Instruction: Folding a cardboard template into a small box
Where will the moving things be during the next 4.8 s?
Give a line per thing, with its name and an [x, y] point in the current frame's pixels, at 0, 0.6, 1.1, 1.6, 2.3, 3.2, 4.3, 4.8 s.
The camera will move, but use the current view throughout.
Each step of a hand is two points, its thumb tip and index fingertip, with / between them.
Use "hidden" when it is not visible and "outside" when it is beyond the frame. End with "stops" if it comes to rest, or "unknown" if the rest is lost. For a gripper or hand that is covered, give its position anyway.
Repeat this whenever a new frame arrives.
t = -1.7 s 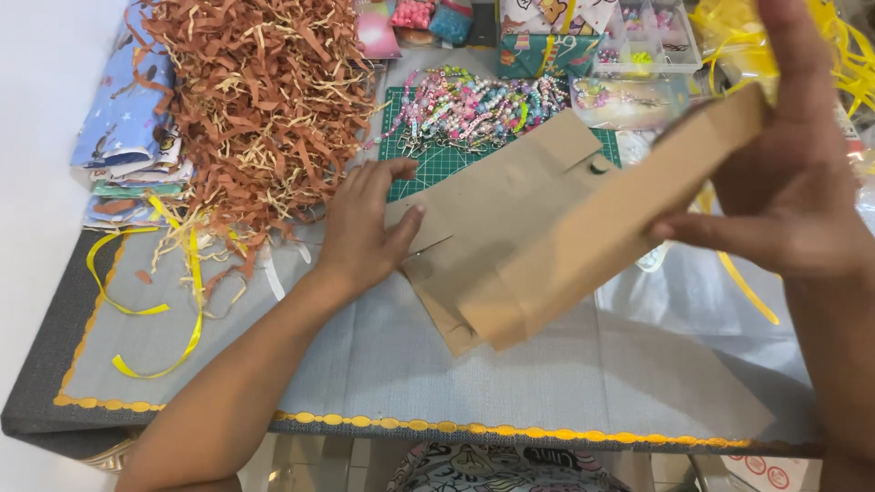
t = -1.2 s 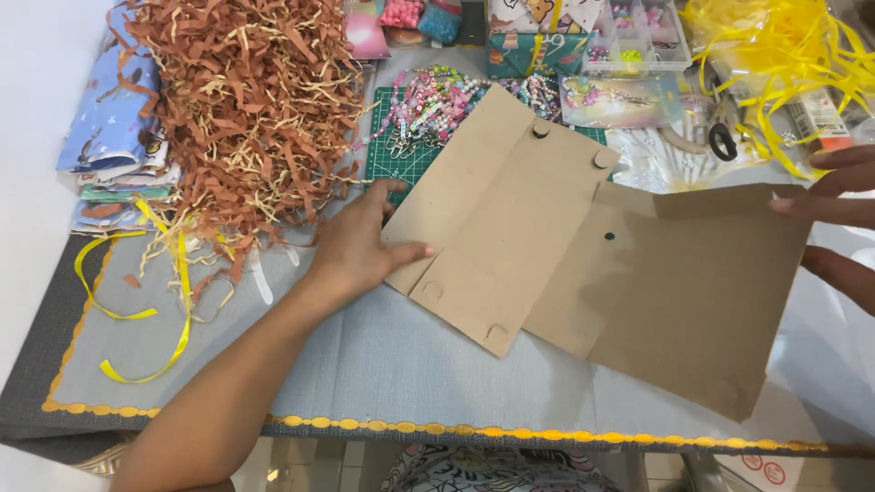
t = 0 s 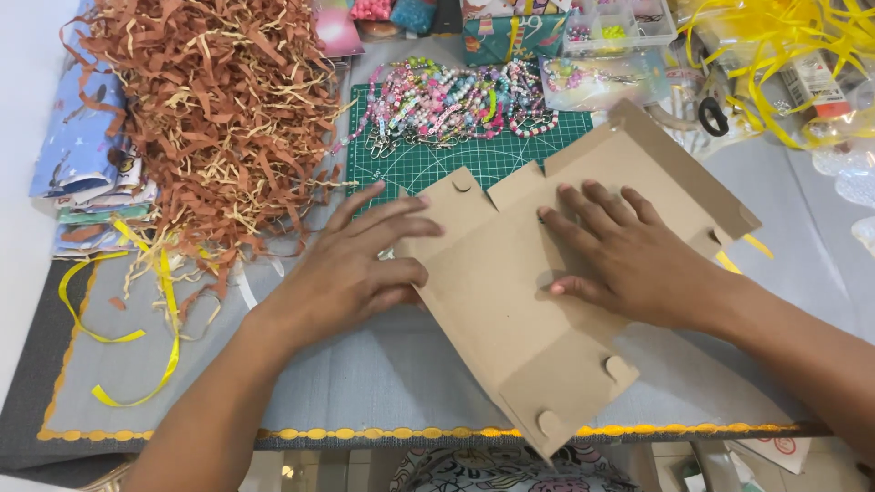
brown cardboard box template: [574, 267] [553, 255] [543, 255] [559, 247] [561, 242] [562, 247] [552, 253] [559, 234]
left hand: [427, 299]/[416, 283] [460, 328]/[434, 258] [415, 296]/[414, 210] [418, 253]/[419, 213] [477, 325]/[468, 233] [461, 313]/[456, 248] [436, 254]/[426, 186] [381, 233]/[394, 226]
right hand: [554, 290]/[544, 212] [548, 393]/[562, 360] [557, 372]/[591, 354] [542, 364]/[544, 294] [531, 387]/[476, 330] [586, 467]/[612, 463] [522, 337]/[482, 316] [557, 246]/[534, 219]

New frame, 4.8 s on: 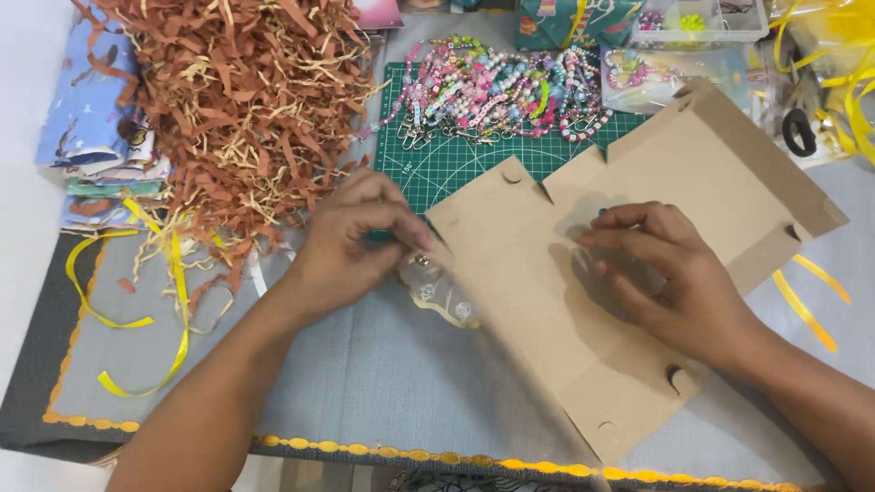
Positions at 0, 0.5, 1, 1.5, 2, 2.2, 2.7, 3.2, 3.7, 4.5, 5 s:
brown cardboard box template: [608, 260] [569, 242] [567, 244] [572, 240] [575, 237] [575, 236] [570, 236] [571, 245] [575, 245] [574, 248] [575, 236]
left hand: [407, 239]/[423, 235] [349, 185]/[388, 179] [516, 398]/[514, 321] [486, 299]/[486, 298] [490, 299]/[494, 282] [510, 320]/[497, 285] [499, 346]/[498, 274] [483, 365]/[484, 291] [446, 442]/[470, 345] [434, 332]/[438, 310] [421, 359]/[433, 310]
right hand: [601, 269]/[579, 237] [576, 274]/[561, 240] [589, 393]/[544, 295] [586, 286]/[585, 249] [565, 280]/[558, 277] [539, 304]/[541, 292] [557, 303]/[562, 292] [580, 301]/[575, 289] [580, 303]/[548, 287] [543, 340]/[479, 326] [520, 346]/[451, 329]

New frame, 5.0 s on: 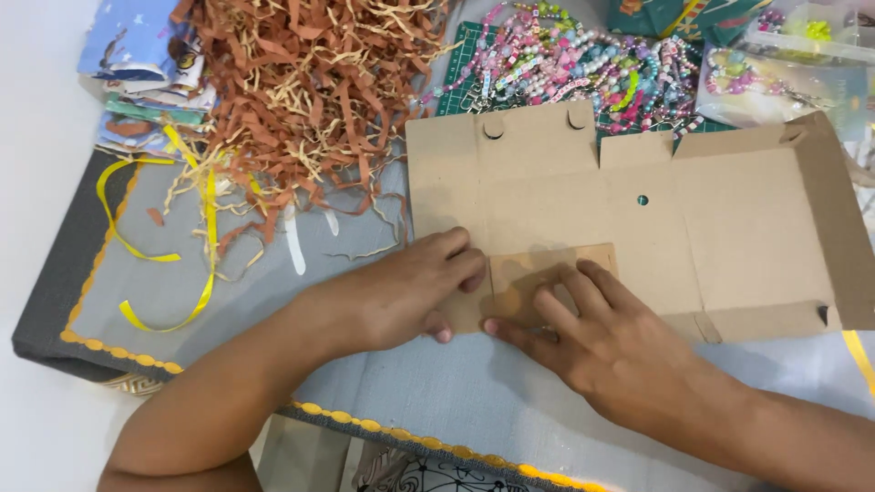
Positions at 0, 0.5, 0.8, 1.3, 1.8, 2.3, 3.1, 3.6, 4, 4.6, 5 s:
brown cardboard box template: [637, 246] [638, 246] [633, 249] [639, 256] [667, 289] [668, 288] [683, 338] [676, 334] [683, 339] [694, 344] [686, 351]
left hand: [444, 342]/[467, 295] [405, 349]/[458, 298] [425, 191]/[400, 170] [415, 184]/[416, 152] [471, 277]/[475, 256] [459, 264]/[484, 239] [475, 318]/[474, 295] [429, 332]/[430, 332] [466, 322]/[426, 296] [488, 328]/[499, 302] [458, 310]/[485, 273]
right hand: [555, 350]/[486, 320] [555, 346]/[494, 321] [581, 325]/[516, 300] [553, 300]/[543, 306] [562, 319]/[570, 326] [552, 287]/[530, 251] [567, 307]/[502, 279] [585, 313]/[507, 275] [603, 274]/[547, 254] [617, 231]/[603, 205] [586, 317]/[588, 290]

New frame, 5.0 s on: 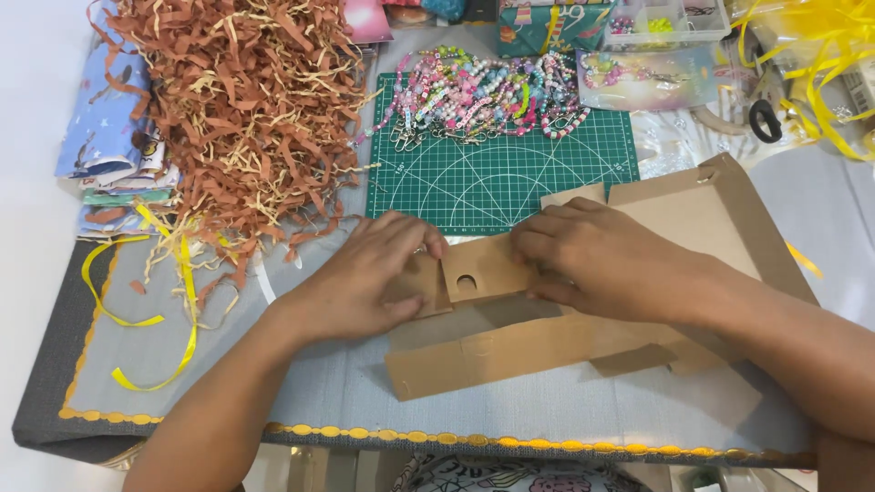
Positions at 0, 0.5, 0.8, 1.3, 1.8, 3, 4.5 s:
brown cardboard box template: [615, 294] [613, 290] [611, 293] [565, 328] [558, 348] [538, 338] [487, 260]
left hand: [419, 304]/[433, 266] [492, 329]/[476, 246] [488, 328]/[469, 248] [453, 304]/[430, 298] [476, 282]/[494, 264] [511, 310]/[504, 271] [533, 196]/[535, 179]
right hand: [533, 288]/[529, 264] [509, 262]/[501, 243] [547, 253]/[524, 239] [576, 251]/[558, 207] [588, 287]/[556, 267] [637, 257]/[599, 249] [573, 194]/[549, 178]

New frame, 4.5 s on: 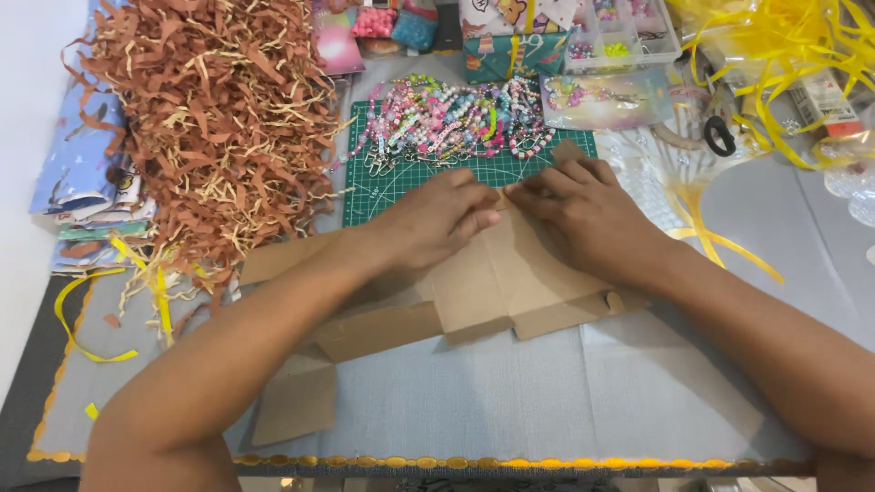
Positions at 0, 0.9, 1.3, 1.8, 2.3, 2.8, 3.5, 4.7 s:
brown cardboard box template: [458, 280] [462, 282] [451, 281] [448, 271] [440, 278] [438, 277] [440, 277] [447, 274]
left hand: [497, 216]/[500, 199] [502, 278]/[503, 237] [536, 359]/[507, 262] [522, 297]/[497, 269] [520, 301]/[514, 268] [528, 297]/[512, 285] [493, 343]/[511, 270] [508, 259]/[509, 235]
right hand: [537, 213]/[515, 198] [549, 228]/[547, 185] [535, 288]/[544, 180] [563, 269]/[547, 203] [582, 293]/[591, 260] [591, 292]/[591, 267] [599, 287]/[570, 279] [583, 140]/[592, 132]

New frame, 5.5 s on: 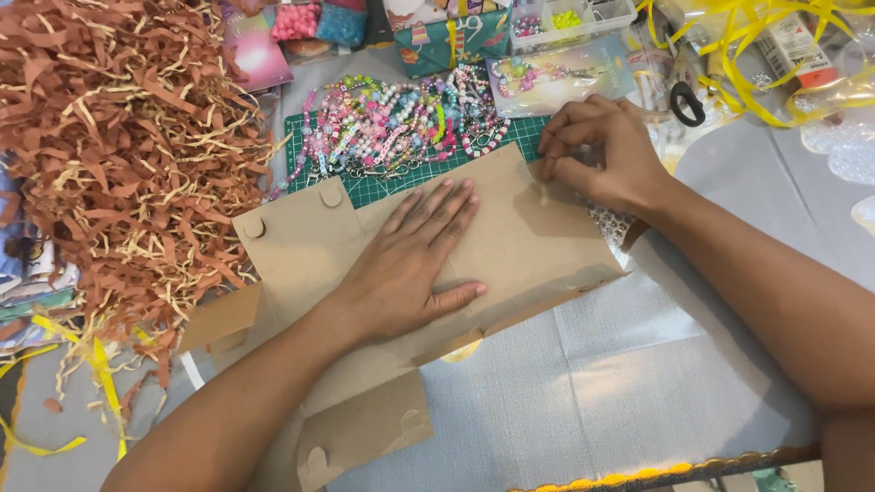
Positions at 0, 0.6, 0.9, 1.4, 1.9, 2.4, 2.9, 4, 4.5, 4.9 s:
brown cardboard box template: [410, 294] [411, 292] [410, 289] [404, 299] [406, 314] [405, 305] [402, 307] [477, 319] [487, 327] [501, 290]
left hand: [484, 287]/[478, 198] [485, 288]/[481, 198] [485, 291]/[480, 204] [479, 291]/[476, 206] [546, 371]/[551, 340] [547, 377]/[549, 344] [537, 352]/[543, 329] outside/[458, 446] [323, 477]/[332, 453] [249, 393]/[245, 395]
right hand: [544, 165]/[547, 179] [541, 167]/[560, 151] [545, 167]/[562, 151] [636, 304]/[619, 258] [596, 276]/[599, 260] [585, 270]/[620, 253] [589, 266]/[627, 250] [672, 204]/[601, 190] [703, 255]/[646, 193] unknown

